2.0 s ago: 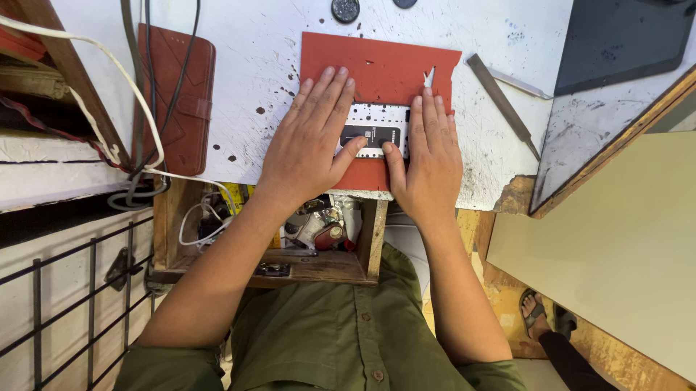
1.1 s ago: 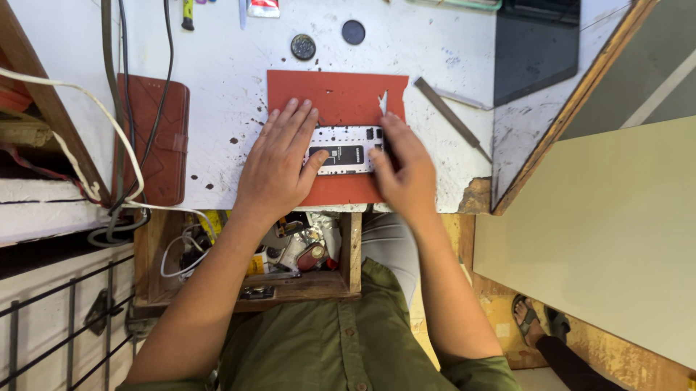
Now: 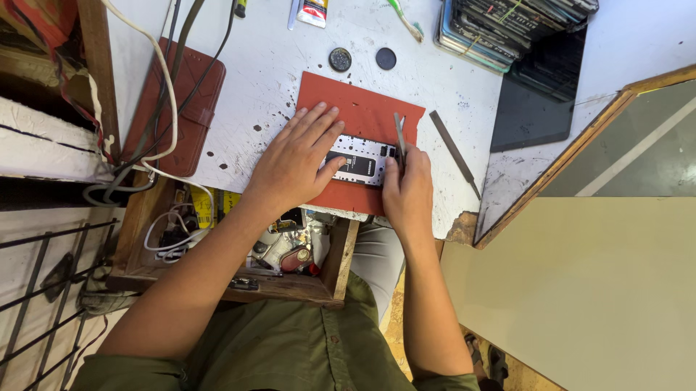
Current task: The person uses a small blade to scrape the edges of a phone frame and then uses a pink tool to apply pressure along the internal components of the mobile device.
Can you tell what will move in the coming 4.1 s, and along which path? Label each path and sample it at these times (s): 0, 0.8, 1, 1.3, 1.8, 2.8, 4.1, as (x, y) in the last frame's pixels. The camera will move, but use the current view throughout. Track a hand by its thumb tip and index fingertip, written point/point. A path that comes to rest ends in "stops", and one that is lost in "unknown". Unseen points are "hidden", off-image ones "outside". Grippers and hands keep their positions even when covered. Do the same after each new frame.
metal file: (455, 152) (395, 68) (348, 21) (314, 0) (318, 29) stops
metal tweezers: (399, 135) (422, 25) outside outside hidden hidden hidden
left hand: (345, 161)/(338, 121) (343, 156)/(337, 118) (342, 160)/(336, 122) (336, 158)/(331, 121) (331, 146)/(330, 116) (230, 16)/outside (394, 249)/(383, 246)
right hand: (394, 160)/(399, 145) (398, 57)/(397, 63) (349, 4)/(358, 13) outside outside (341, 264)/(331, 245) (423, 214)/(407, 201)

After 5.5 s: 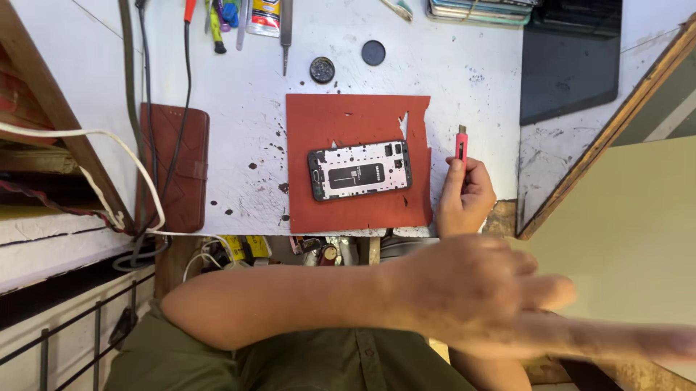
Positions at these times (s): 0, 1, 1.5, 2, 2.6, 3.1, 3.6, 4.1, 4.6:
pink utility knife: (461, 154) (411, 168) (442, 163) (440, 164) (437, 165) (437, 164) (435, 161) (428, 157) (421, 151)
metal tweezers: (241, 24) (241, 24) (241, 24) (241, 24) (241, 24) (241, 24) (241, 24) (241, 24) (320, 109)
round dark lid: (373, 52) hidden hidden hidden (327, 70) (327, 58) (327, 45) (327, 34) (327, 34)
small round container: (322, 71) (322, 71) (322, 71) (322, 71) (326, 74) (327, 61) (327, 49) (327, 36) (327, 36)
left hand: (550, 339)/(575, 337) (439, 278)/(427, 280) (381, 57)/(383, 36) (308, 58)/(312, 57) (331, 89)/(332, 68) (347, 112)/(324, 87) (243, 71)/(235, 73) (221, 67)/(217, 55) (322, 153)/(310, 151)
right hand: (461, 161)/(450, 164) (398, 179)/(403, 178) (432, 174)/(434, 166) (432, 174)/(431, 167) (429, 174)/(428, 167) (427, 178)/(423, 175) (426, 177)/(419, 176) (421, 170)/(416, 166) (411, 176)/(408, 165)

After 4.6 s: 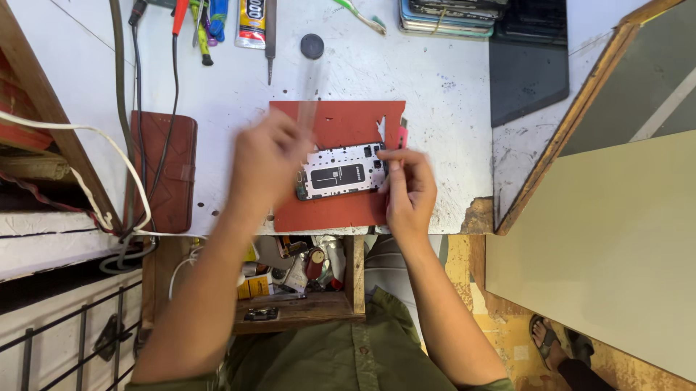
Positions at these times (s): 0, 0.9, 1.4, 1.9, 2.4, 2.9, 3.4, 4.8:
pink utility knife: (402, 139) (307, 15) (333, 17) (344, 39) (346, 44) (344, 43) (325, 15) (410, 179)
metal tweezers: (309, 100) (386, 10) outside outside outside outside outside (372, 63)
left hand: (312, 142)/(302, 141) (305, 12)/(324, 19) (325, 23)/(337, 35) (339, 42)/(347, 44) (341, 48)/(347, 49) (341, 43)/(343, 49) (319, 22)/(331, 35) (384, 183)/(396, 183)
right hand: (393, 162)/(391, 153) (389, 23)/(393, 35) (388, 28)/(379, 33) (386, 15)/(361, 16) (378, 20)/(357, 24) (376, 29)/(371, 58) (379, 38)/(385, 32) (401, 23)/(398, 32)

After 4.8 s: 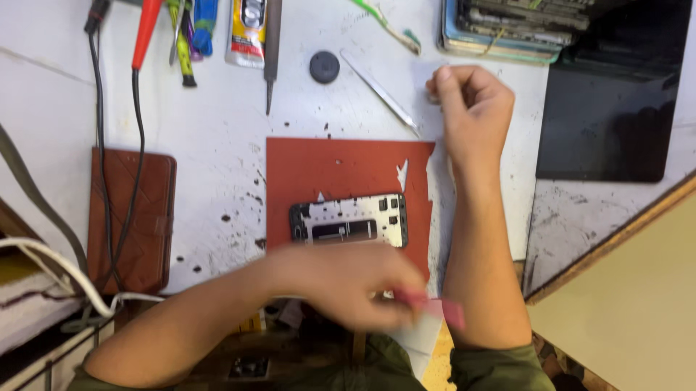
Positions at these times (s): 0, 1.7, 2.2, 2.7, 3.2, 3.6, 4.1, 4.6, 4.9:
phone frame: (348, 223) (348, 223) (348, 223) (348, 223) (348, 223) (344, 214) (310, 140) (350, 143) (352, 151)
pink utility knife: (430, 305) hidden hidden (426, 145) (399, 114) (395, 91) (431, 80) (433, 118) (444, 117)
red work mat: (348, 215) (348, 215) (348, 215) (348, 215) (342, 198) (342, 191) stops
left hand: (398, 309)/(411, 302) (402, 378)/(391, 365) (392, 369)/(391, 340) (375, 330)/(379, 312) (343, 292)/(344, 276) (328, 253)/(296, 185) (311, 125)/(308, 108) (328, 103)/(328, 93) (330, 111)/(330, 106)

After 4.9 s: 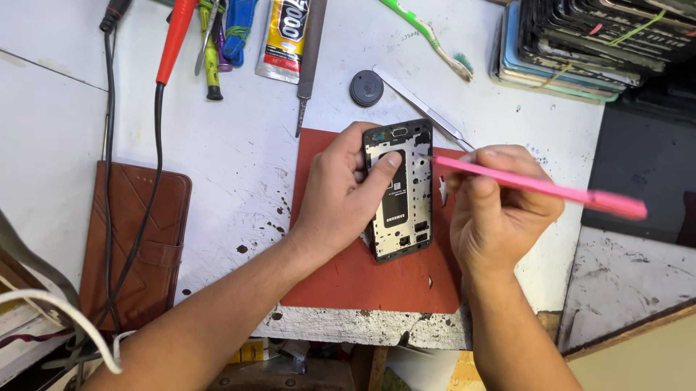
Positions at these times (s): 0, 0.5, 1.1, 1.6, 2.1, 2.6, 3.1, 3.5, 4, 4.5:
phone frame: (399, 190) (407, 192) (415, 206) (405, 212) (404, 196) (401, 186) (395, 179) (396, 178) (395, 168) (395, 176)
pink utility knife: (538, 187) (492, 171) (504, 176) (497, 180) (482, 176) (477, 187) (479, 195) (478, 192) (477, 186) (478, 193)
left hand: (394, 156)/(392, 148) (400, 170)/(400, 153) (404, 171)/(398, 171) (391, 203)/(390, 175) (395, 189)/(393, 165) (399, 198)/(397, 138) (394, 197)/(390, 131) (397, 195)/(391, 129) (390, 192)/(387, 130) (392, 198)/(390, 137)
right hand: (478, 179)/(485, 164) (420, 169)/(442, 156) (436, 171)/(454, 167) (426, 182)/(445, 173) (408, 178)/(434, 172) (401, 191)/(427, 185) (400, 187)/(426, 183) stops

